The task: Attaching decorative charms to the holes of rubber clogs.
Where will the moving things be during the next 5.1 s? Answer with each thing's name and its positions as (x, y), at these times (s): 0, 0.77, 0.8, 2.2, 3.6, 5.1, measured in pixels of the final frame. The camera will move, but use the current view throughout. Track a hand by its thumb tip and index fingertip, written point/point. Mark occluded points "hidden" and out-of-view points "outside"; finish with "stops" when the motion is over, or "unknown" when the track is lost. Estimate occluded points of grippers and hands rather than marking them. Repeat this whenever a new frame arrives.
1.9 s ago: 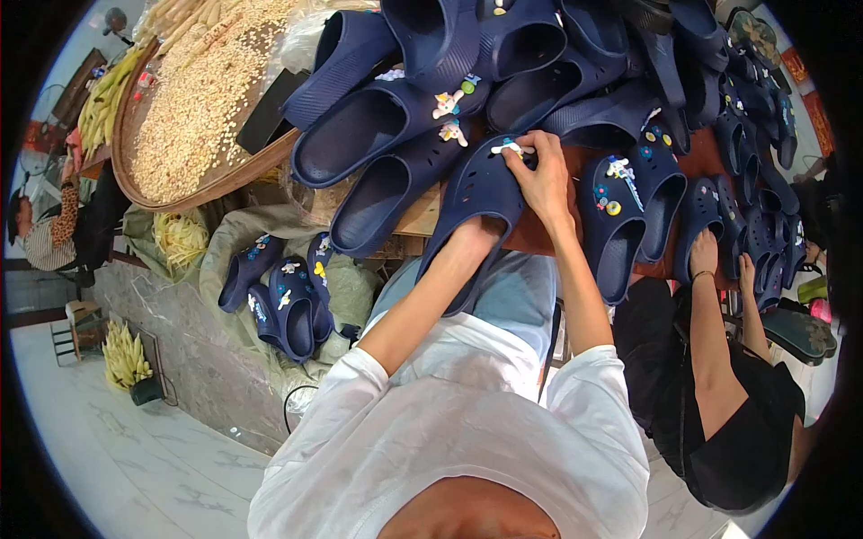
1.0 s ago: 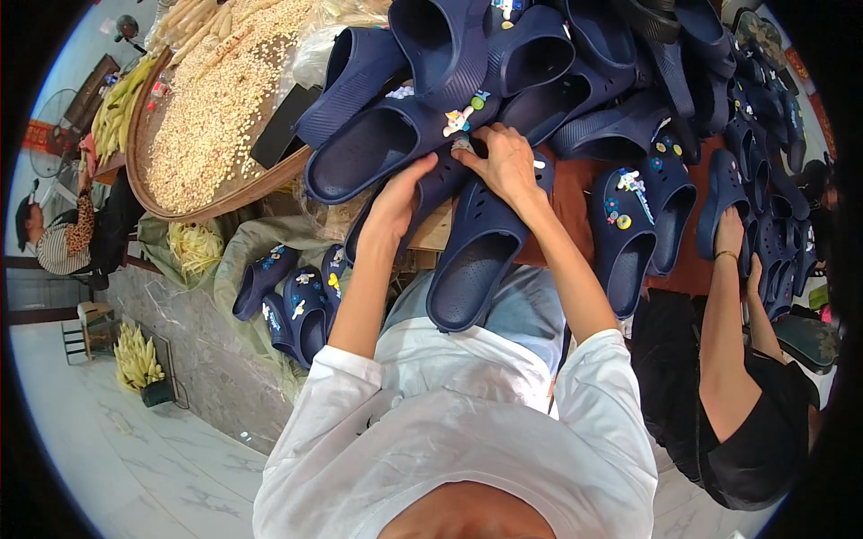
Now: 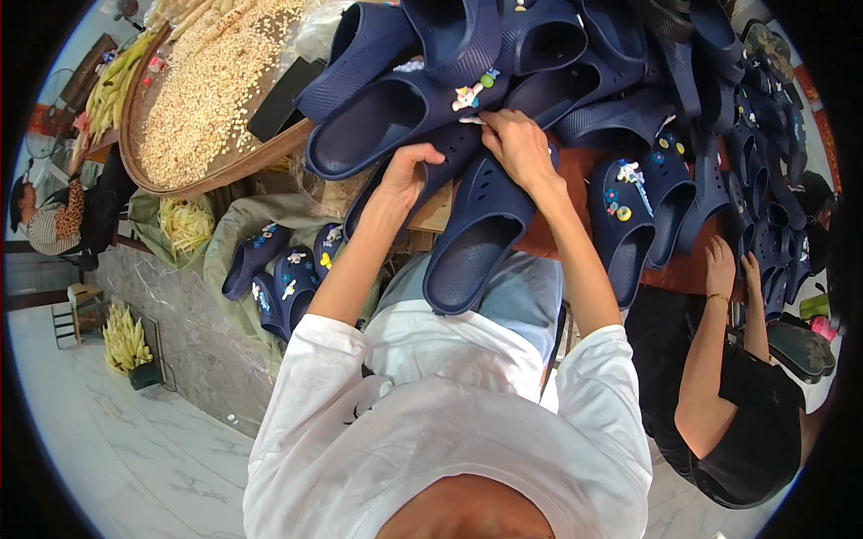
navy rubber clog: (485, 222) (495, 201) (495, 201) (467, 222) (474, 224) (515, 240)
navy rubber clog: (421, 178) (409, 180) (409, 180) (409, 180) (394, 183) (443, 227)
white and yellow bunny charm: (472, 121) (479, 186) (479, 186) (495, 204) (518, 190) (518, 190)
white long-eared bunny charm: (534, 150) (530, 148) (530, 148) hidden (558, 166) (558, 166)
left hand: (438, 157)/(452, 127) (463, 231)/(486, 222) (459, 221)/(483, 215) (490, 211)/(492, 202) (429, 191)/(415, 188) (420, 210)/(436, 202)
right hand: (488, 131)/(487, 120) (499, 184)/(492, 172) (499, 184)/(492, 173) (507, 204)/(509, 190) (448, 125)/(466, 115) (541, 226)/(536, 196)

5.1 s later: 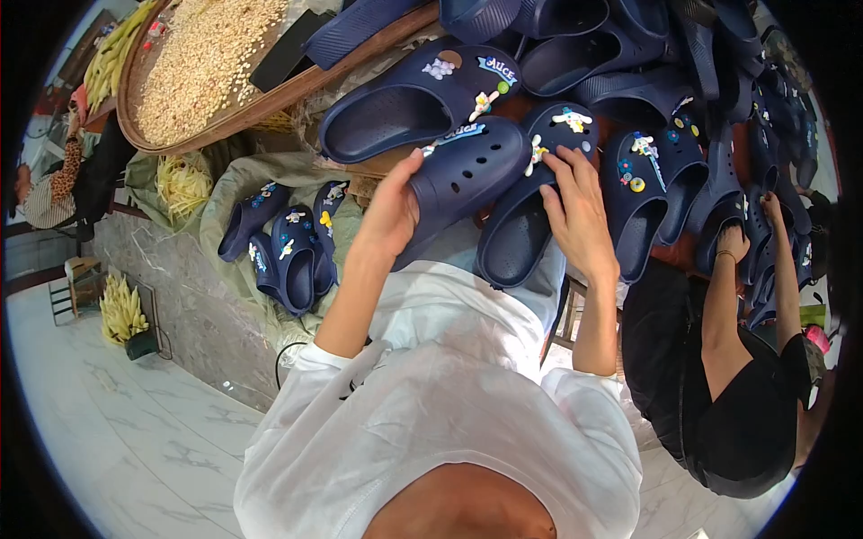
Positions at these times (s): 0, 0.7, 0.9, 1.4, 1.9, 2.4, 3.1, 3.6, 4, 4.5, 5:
navy rubber clog: (531, 195) (567, 154) (567, 154) (567, 154) (567, 154) (567, 154) (567, 154) (559, 163) (550, 164) (545, 154) (545, 154)
navy rubber clog: (452, 182) (466, 208) (450, 213) (436, 234) (425, 222) (448, 220) (454, 219) (458, 219) (458, 220) (441, 220) (423, 220)
blue Alice banner charm: (460, 133) (489, 172) (499, 175) (484, 201) (476, 193) (555, 154) (583, 166) (580, 159) (573, 159) (577, 169) (577, 169)
white bunny charm with blue hat: (426, 150) (440, 183) (448, 183) (428, 209) (429, 195) (431, 192) (429, 194) (428, 196) (427, 196) (434, 200) (462, 205)
left hand: (429, 162)/(446, 156) (446, 221)/(457, 201) (466, 232)/(471, 203) (443, 269)/(438, 223) (443, 258)/(437, 216) (447, 252)/(444, 210) unknown
right hand: (554, 188)/(551, 157) (567, 169)/(558, 154) (516, 192)/(527, 155) (475, 216)/(478, 184) (476, 207)/(477, 172) (550, 167)/(558, 155) (575, 194)/(585, 173) (555, 193)/(588, 165) (556, 188)/(579, 163) (550, 202)/(568, 172) (459, 219)/(467, 192)

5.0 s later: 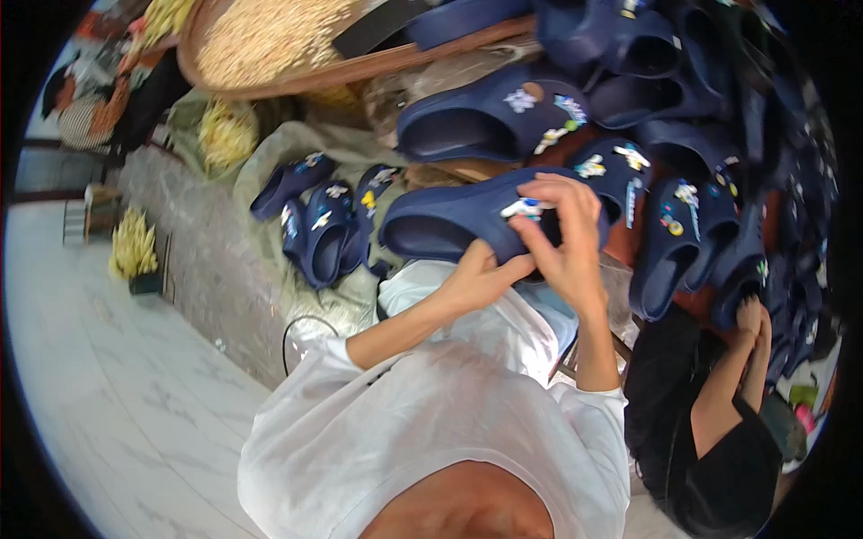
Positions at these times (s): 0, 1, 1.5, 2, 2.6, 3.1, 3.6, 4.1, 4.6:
navy rubber clog: (604, 182) (604, 182) (604, 182) (604, 182) (604, 182) (598, 190) (568, 206) stops
navy rubber clog: (483, 216) (498, 201) (381, 191) (327, 222) (343, 213) stops
white and yellow bunny charm: (589, 167) (589, 167) (589, 167) (589, 167) (589, 167) (592, 167) (546, 193) (549, 193) (547, 186)
blue Alice banner charm: (631, 202) (631, 202) (631, 202) (631, 202) (631, 202) (630, 203) (595, 233) (593, 229) (591, 226)
white bunny charm with blue hat: (523, 209) (532, 238) (638, 189) (647, 185) (644, 199) (628, 194) (613, 210) (601, 231) (602, 242)
white long-eared bunny charm: (631, 156) (631, 156) (631, 156) (631, 156) (631, 156) (635, 155) (602, 171) stops
left hand: (532, 260)/(535, 217) (512, 251)/(512, 214) (342, 214)/(347, 189) (301, 222)/(299, 226) (420, 198)/(422, 177) (588, 189)/(599, 191) (532, 212)/(553, 215) (562, 222)/(564, 213) (561, 209)/(563, 211)
right hand: (517, 221)/(531, 197) (523, 244)/(550, 226) (633, 188)/(642, 180) (641, 182)/(650, 171) (650, 199)/(653, 192) (633, 201)/(631, 194) (622, 202)/(618, 194) (572, 224)/(589, 217) (569, 237)/(586, 222)

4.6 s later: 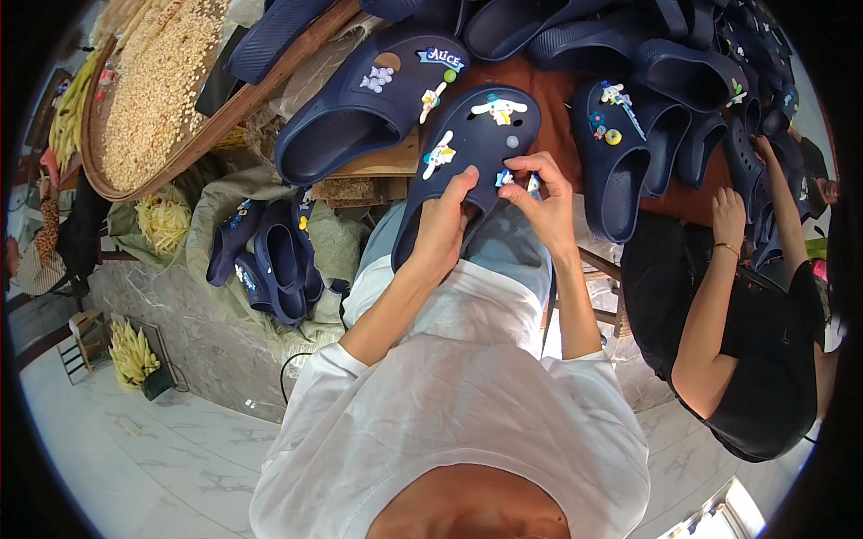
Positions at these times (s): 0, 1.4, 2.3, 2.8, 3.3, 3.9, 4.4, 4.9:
navy rubber clog: (465, 162) (450, 162) (445, 183) (451, 182) (460, 162) stops
white and yellow bunny charm: (438, 155) (438, 154) (459, 171) (460, 180) (432, 163) stops
blue Alice banner charm: (504, 178) (518, 131) (487, 124) (485, 136) (460, 120) (464, 120) (460, 121) (457, 122)
white bunny charm with blue hat: (534, 183) (552, 149) (537, 141) (531, 122) (528, 166) (503, 178) stops
white long-eared bunny charm: (499, 109) (500, 113) (510, 120) (516, 124) (488, 110) (491, 113) (488, 112) (484, 109)
left hand: (471, 168)/(479, 167) (475, 179)/(478, 165) (508, 206)/(507, 199) (505, 216)/(502, 209) (477, 186)/(481, 174) (483, 191)/(484, 182) (477, 189)/(481, 180) (476, 187)/(484, 179)
right hand: (495, 193)/(509, 169) (525, 136)/(526, 122) (505, 127)/(511, 121) (498, 134)/(518, 103) (524, 145)/(519, 137) (503, 173)/(509, 162) (496, 178)/(509, 170) (505, 179)/(512, 167)

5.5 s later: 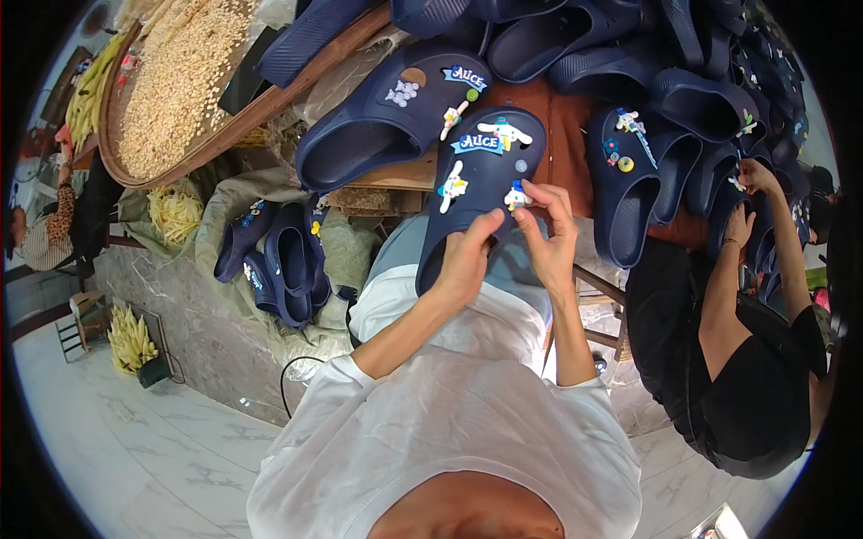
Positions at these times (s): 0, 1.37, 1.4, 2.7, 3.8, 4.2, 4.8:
navy rubber clog: (479, 182) (460, 201) (462, 198) outside outside stops
navy rubber clog: (388, 116) (388, 116) (388, 116) (383, 117) (388, 119) (420, 172) (429, 165)
white and yellow bunny charm: (452, 186) (459, 185) (456, 181) outside outside outside outside
blue Alice banner charm: (479, 143) (497, 147) (494, 142) outside hidden hidden outside
white long-eared bunny charm: (506, 132) (521, 142) (518, 138) hidden hidden hidden hidden
white and yellow bunny charm: (453, 119) (453, 119) (453, 119) (452, 121) (458, 120) (480, 167) (482, 137)
blue Alice banner charm: (465, 77) (465, 77) (465, 77) (461, 79) (468, 78) (486, 123) (459, 104)
round green charm: (472, 94) (472, 94) (472, 94) (471, 97) (475, 97) (496, 149) (480, 111)
left hand: (493, 211)/(502, 202) (509, 229)/(498, 199) (503, 222)/(496, 198) (411, 163)/(415, 134) (434, 150)/(424, 138) (447, 185)/(447, 177) (470, 166)/(473, 150)
right hand: (514, 213)/(522, 188) (500, 202)/(503, 176) (511, 199)/(515, 175) (669, 51)/(628, 38) (644, 85)/(650, 84) (489, 159)/(505, 139) (481, 156)/(494, 145)

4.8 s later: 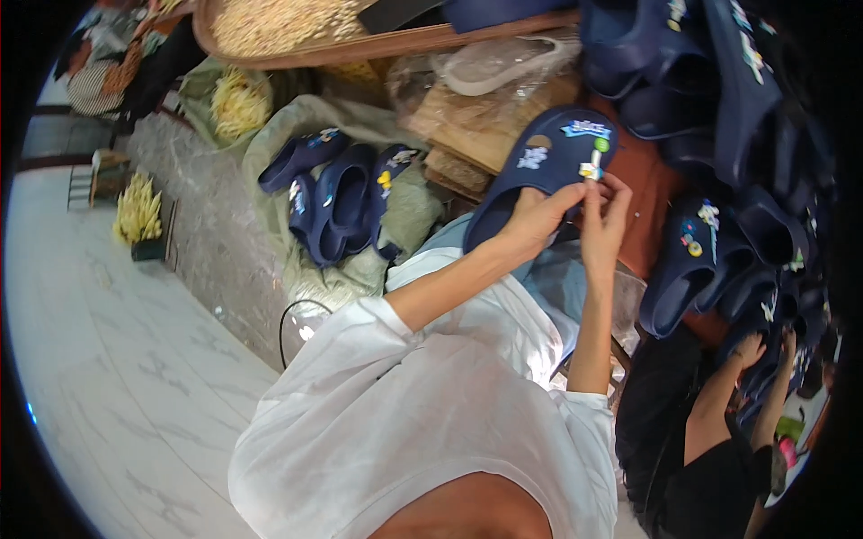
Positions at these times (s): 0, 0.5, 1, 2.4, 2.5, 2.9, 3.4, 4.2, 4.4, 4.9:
navy rubber clog: (539, 168) (545, 177) (557, 168) (550, 161) (551, 162) (551, 161) (561, 169) (556, 168) stops
white and yellow bunny charm: (592, 167) (604, 184) (623, 192) (658, 206) (658, 206) (658, 206) (658, 206) (658, 206) (658, 206) hidden
blue Alice banner charm: (587, 129) (595, 144) (598, 133) (601, 137) (603, 138) (615, 132) (626, 184) hidden hidden hidden
round green charm: (601, 144) (608, 161) (609, 150) hidden hidden hidden (619, 159) stops
left hand: (583, 189)/(586, 176) (577, 203)/(580, 184) (583, 173)/(583, 168) (582, 161)/(586, 132) (582, 161)/(585, 132) (583, 160)/(581, 133) (581, 177)/(578, 147) stops
right hand: (587, 183)/(598, 179) (584, 179)/(609, 185) (615, 194)/(620, 190) (596, 137)/(610, 131) (593, 134)/(610, 132) (607, 131)/(622, 145) (632, 160)/(644, 170) (615, 145)/(628, 155) (615, 147)/(631, 141) (607, 152)/(622, 154)

